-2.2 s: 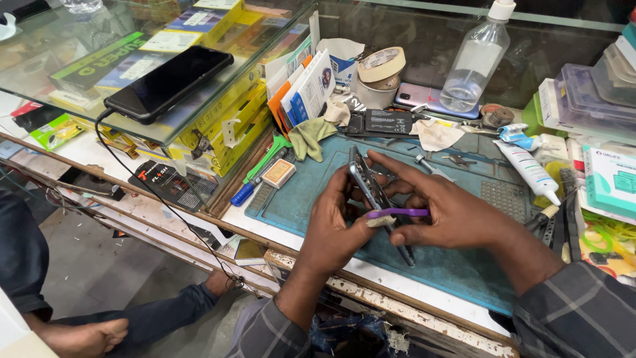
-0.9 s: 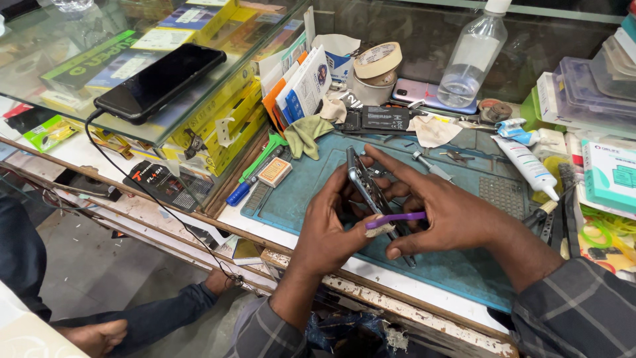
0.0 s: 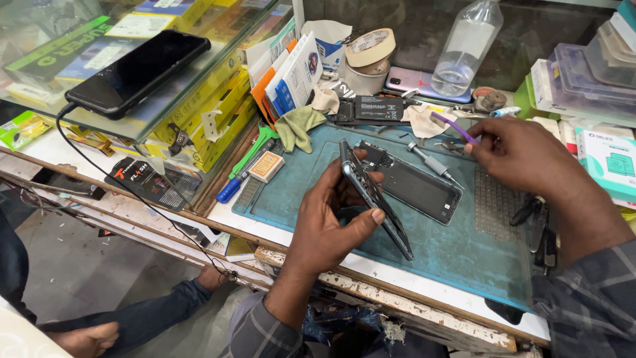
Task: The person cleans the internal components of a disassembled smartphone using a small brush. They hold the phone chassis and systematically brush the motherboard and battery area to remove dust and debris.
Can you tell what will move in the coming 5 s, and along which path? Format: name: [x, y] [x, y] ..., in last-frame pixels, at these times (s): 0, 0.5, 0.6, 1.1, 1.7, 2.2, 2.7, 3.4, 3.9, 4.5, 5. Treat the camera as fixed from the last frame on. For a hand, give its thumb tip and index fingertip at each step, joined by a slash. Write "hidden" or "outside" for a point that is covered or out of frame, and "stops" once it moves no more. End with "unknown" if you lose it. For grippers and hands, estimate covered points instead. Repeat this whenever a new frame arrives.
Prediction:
purple toothbrush: [467, 136] [489, 162] [489, 162] [483, 165] stops
left hand: [380, 215]/[362, 155] [379, 214]/[362, 153] [379, 214]/[362, 155] [377, 212]/[359, 154] [377, 211]/[364, 159] [374, 209]/[361, 155] [372, 206]/[358, 154] stops
right hand: [468, 151]/[470, 137] [478, 155]/[480, 137] [477, 155]/[484, 134] [390, 210]/[378, 147] [380, 246]/[368, 163] [379, 237]/[369, 180] [380, 236]/[369, 176] [381, 232]/[363, 188] [372, 226]/[363, 186] [371, 226]/[375, 179] [363, 226]/[359, 158]

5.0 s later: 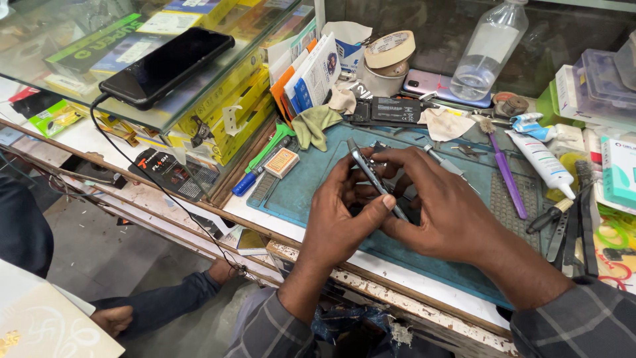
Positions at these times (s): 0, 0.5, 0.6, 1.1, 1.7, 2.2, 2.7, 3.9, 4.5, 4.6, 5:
disassembled smartphone chassis: [384, 193] [384, 193] [383, 194] [384, 195] [393, 186] [395, 189] [398, 192] stops
left hand: [390, 200]/[372, 151] [380, 194]/[367, 150] [378, 194]/[371, 156] [369, 192]/[371, 161] [385, 186]/[364, 151] [389, 190]/[366, 156] [394, 193]/[371, 160] [394, 198]/[376, 164] stops
right hand: [378, 223]/[377, 155] [379, 223]/[372, 150] [379, 226]/[373, 148] [378, 235]/[373, 148] [394, 199]/[376, 180] [414, 189]/[381, 175] [417, 196]/[380, 185] [420, 199]/[381, 202] [422, 202]/[376, 193] [421, 203]/[376, 194] [418, 206]/[379, 194]

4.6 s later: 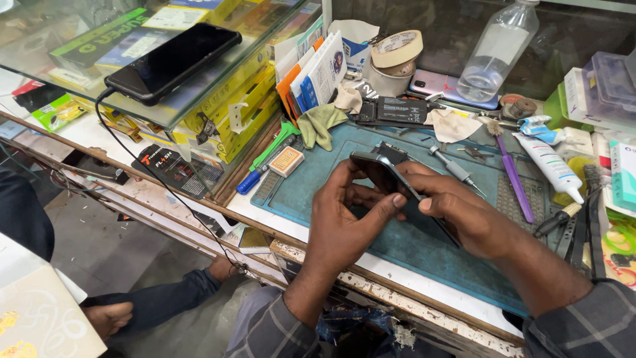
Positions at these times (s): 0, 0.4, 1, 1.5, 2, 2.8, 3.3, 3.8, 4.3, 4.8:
disassembled smartphone chassis: [405, 196] [406, 196] [406, 196] [391, 191] [406, 175] stops
left hand: [399, 197]/[382, 169] [400, 198]/[382, 169] [399, 200]/[383, 172] [378, 195]/[367, 142] [369, 181]/[389, 181] [373, 186]/[388, 179] [374, 187]/[387, 181] [377, 186]/[389, 183] [378, 191]/[389, 186] [376, 192]/[390, 191]
right hand: [428, 205]/[381, 195] [425, 208]/[384, 195] [426, 202]/[388, 205] [392, 222]/[378, 153] [390, 210]/[406, 123] unknown

